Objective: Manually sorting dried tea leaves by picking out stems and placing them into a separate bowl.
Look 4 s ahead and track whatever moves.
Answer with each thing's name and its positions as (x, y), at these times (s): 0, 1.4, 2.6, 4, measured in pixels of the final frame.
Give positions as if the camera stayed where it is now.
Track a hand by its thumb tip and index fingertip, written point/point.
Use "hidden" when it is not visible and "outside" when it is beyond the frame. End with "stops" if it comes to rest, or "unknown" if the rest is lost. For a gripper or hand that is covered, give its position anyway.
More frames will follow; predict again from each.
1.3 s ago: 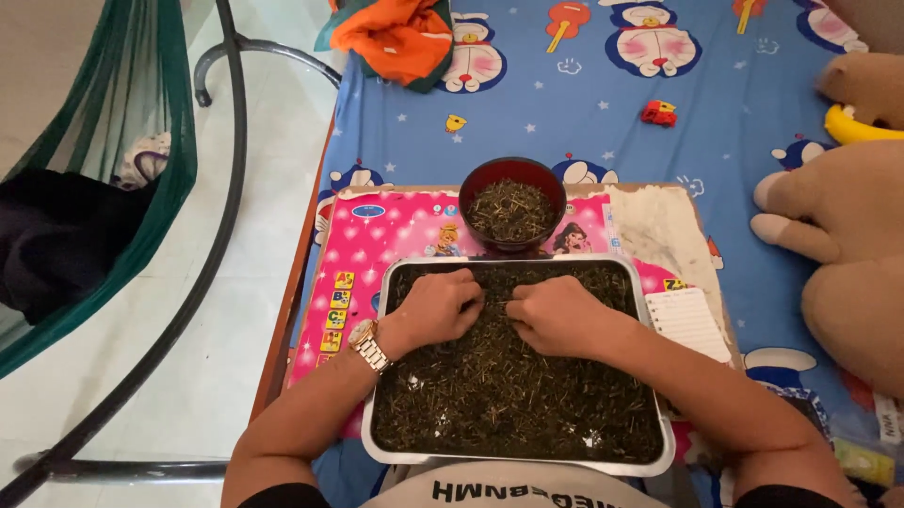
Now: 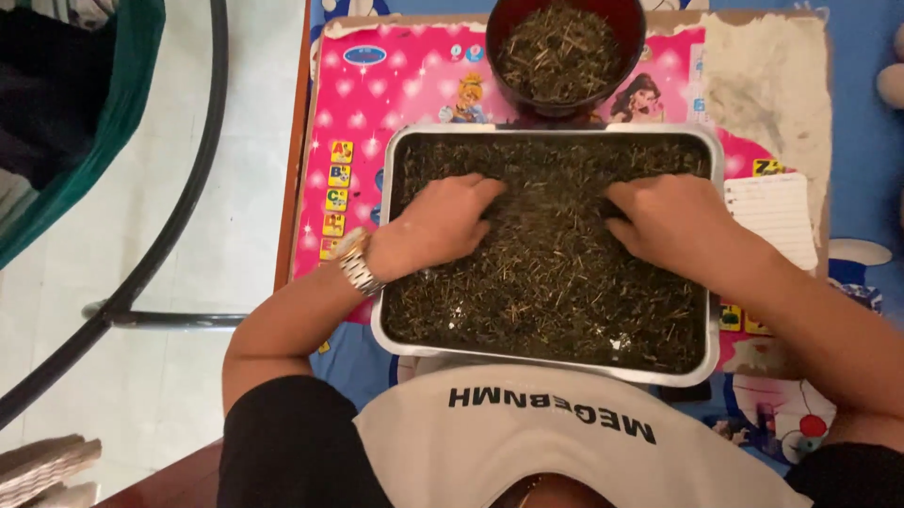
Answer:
pinch of tea stems: hidden hidden (480, 170) (557, 55)
pinch of tea stems: hidden hidden (604, 162) (591, 58)
left hand: (483, 227)/(502, 194) (533, 147)/(529, 150) (473, 163)/(472, 180) (550, 60)/(548, 66)
right hand: (613, 226)/(612, 203) (602, 195)/(608, 194) (611, 160)/(602, 148) (596, 67)/outside

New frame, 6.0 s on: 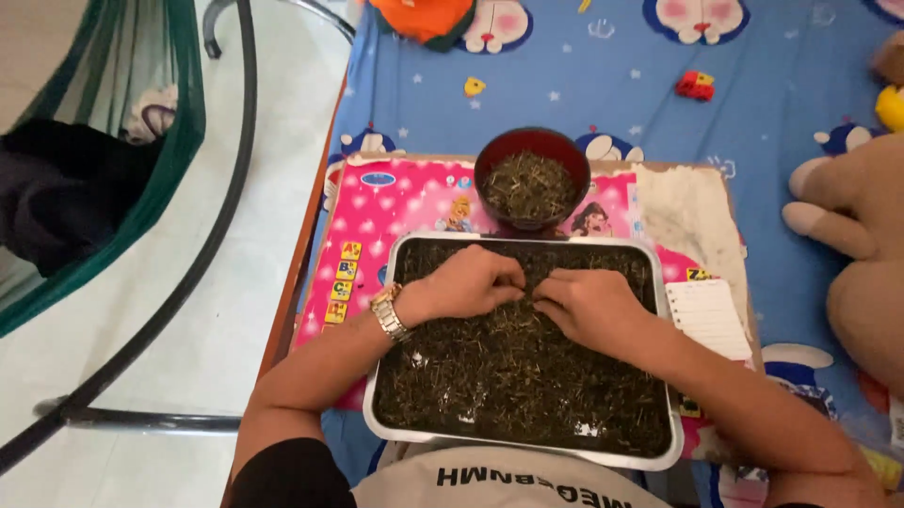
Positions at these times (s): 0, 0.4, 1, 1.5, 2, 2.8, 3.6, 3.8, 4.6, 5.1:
dried tea stem: hidden hidden hidden hidden hidden (513, 294) (532, 192) hidden hidden hidden
dried tea stem: hidden hidden hidden hidden hidden (527, 299) (536, 279) (558, 218) hidden hidden
left hand: (519, 295)/(523, 288) (515, 291)/(507, 280) (515, 290)/(508, 282) (515, 282)/(518, 279) (513, 280)/(513, 277) (508, 301)/(503, 296) (526, 204)/(527, 197) (516, 264)/(518, 256) (507, 303)/(508, 295) (509, 282)/(515, 277)
right hand: (539, 301)/(543, 300) (542, 294)/(544, 295) (542, 291)/(547, 293) (546, 285)/(548, 280) (530, 230)/(534, 204) (533, 297)/(534, 301) (544, 284)/(541, 284) (562, 223)/(560, 222) (537, 308)/(544, 305) (536, 295)/(538, 293)

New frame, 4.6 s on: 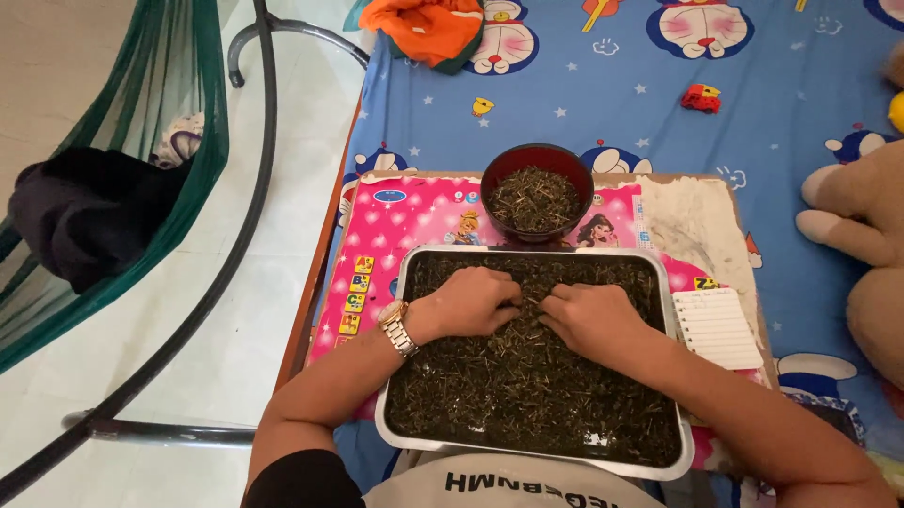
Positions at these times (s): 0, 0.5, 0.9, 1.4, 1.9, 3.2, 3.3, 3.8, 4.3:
dried tea stem: hidden (526, 286) (530, 287) (533, 297) (557, 224) hidden hidden hidden hidden
left hand: (515, 311)/(516, 303) (517, 290)/(523, 285) (524, 297)/(539, 273) (527, 302)/(548, 277) (522, 285)/(531, 273) (522, 305)/(526, 304) (524, 305)/(524, 305) (527, 321)/(526, 311) (526, 311)/(519, 314)
right hand: (545, 316)/(552, 313) (544, 302)/(546, 301) (537, 309)/(540, 291) (540, 302)/(539, 300) (559, 232)/(560, 228) (539, 327)/(541, 309) (542, 325)/(543, 315) (537, 345)/(543, 320) (543, 320)/(545, 318)

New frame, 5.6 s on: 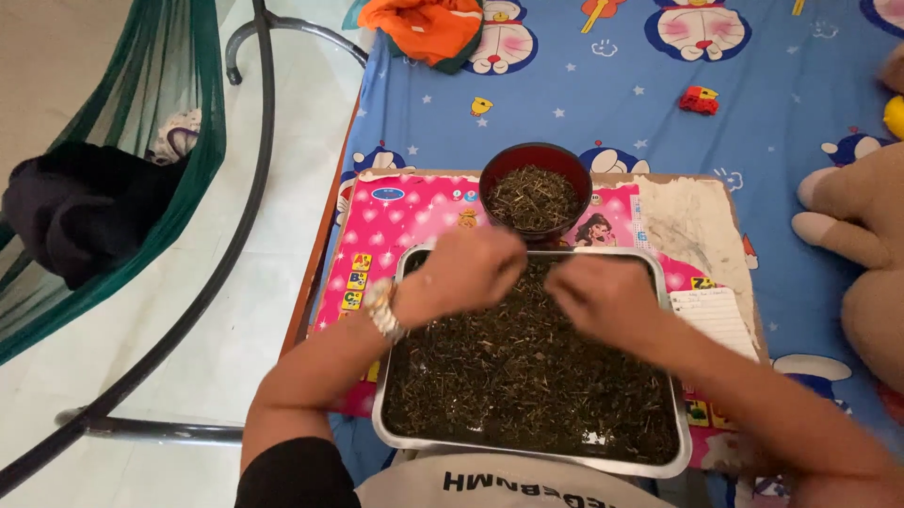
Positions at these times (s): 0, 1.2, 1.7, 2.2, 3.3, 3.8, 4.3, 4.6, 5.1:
dried tea stem: hidden hidden hidden hidden hidden hidden (528, 331) (530, 330) (545, 209)
left hand: (516, 266)/(514, 266) (612, 218)/(604, 210) (480, 342)/(491, 318) (499, 345)/(509, 342) (520, 347)/(523, 340) (514, 325)/(508, 329) (520, 334)/(518, 331) (524, 333)/(521, 329) (540, 221)/(536, 214)
right hand: (552, 285)/(554, 283) (389, 328)/(383, 293) (547, 369)/(544, 333) (561, 348)/(537, 327) (570, 346)/(579, 376) (544, 327)/(544, 316) (537, 338)/(540, 327) (536, 344)/(540, 335) (530, 351)/(535, 342)

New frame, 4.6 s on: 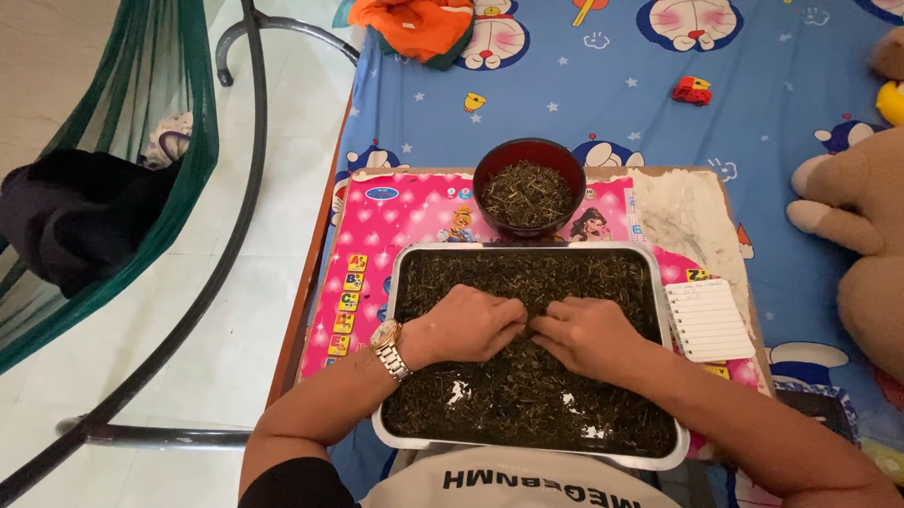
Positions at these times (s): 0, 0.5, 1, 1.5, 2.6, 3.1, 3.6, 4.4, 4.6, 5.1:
dried tea stem: (525, 323) (539, 202) hidden hidden hidden hidden hidden hidden hidden hidden
dried tea stem: hidden hidden hidden hidden hidden hidden (524, 334) (548, 181) (537, 198) hidden
left hand: (520, 326)/(516, 322) (534, 213)/(529, 206) (518, 336)/(521, 315) (513, 330)/(512, 324) (521, 337)/(507, 324) (521, 327)/(510, 322) (528, 338)/(520, 331) (536, 176)/(540, 189) (531, 199)/(533, 203) (485, 318)/(495, 284)
right hand: (533, 336)/(537, 328) (527, 344)/(531, 335) (536, 336)/(548, 343) (539, 330)/(549, 339) (531, 347)/(548, 347) (536, 346)/(551, 348) (533, 345)/(540, 332) (532, 327)/(539, 321) (557, 307)/(561, 290) (542, 329)/(538, 295)

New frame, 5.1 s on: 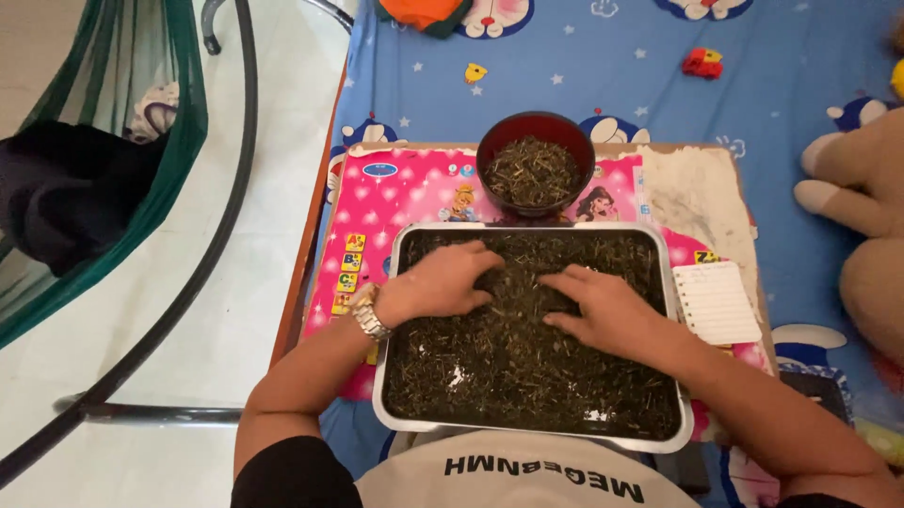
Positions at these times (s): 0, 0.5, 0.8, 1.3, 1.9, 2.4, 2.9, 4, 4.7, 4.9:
dried tea stem: hidden hidden hidden hidden hidden (546, 308) (546, 285) hidden hidden hidden
left hand: (488, 300)/(499, 266) (505, 287)/(508, 280) (507, 291)/(507, 279) (505, 305)/(505, 288) (504, 295)/(501, 286) (509, 304)/(499, 293) (508, 314)/(505, 293) (504, 295)/(500, 285) (505, 295)/(500, 282) (495, 274)/(493, 268)
right hand: (547, 312)/(543, 277) (550, 300)/(538, 285) (547, 306)/(537, 289) (542, 315)/(543, 293) (547, 314)/(551, 306) (549, 312)/(550, 312) (548, 282)/(552, 284) (547, 278)/(550, 278) (543, 279)/(545, 278) (544, 273)/(542, 270)

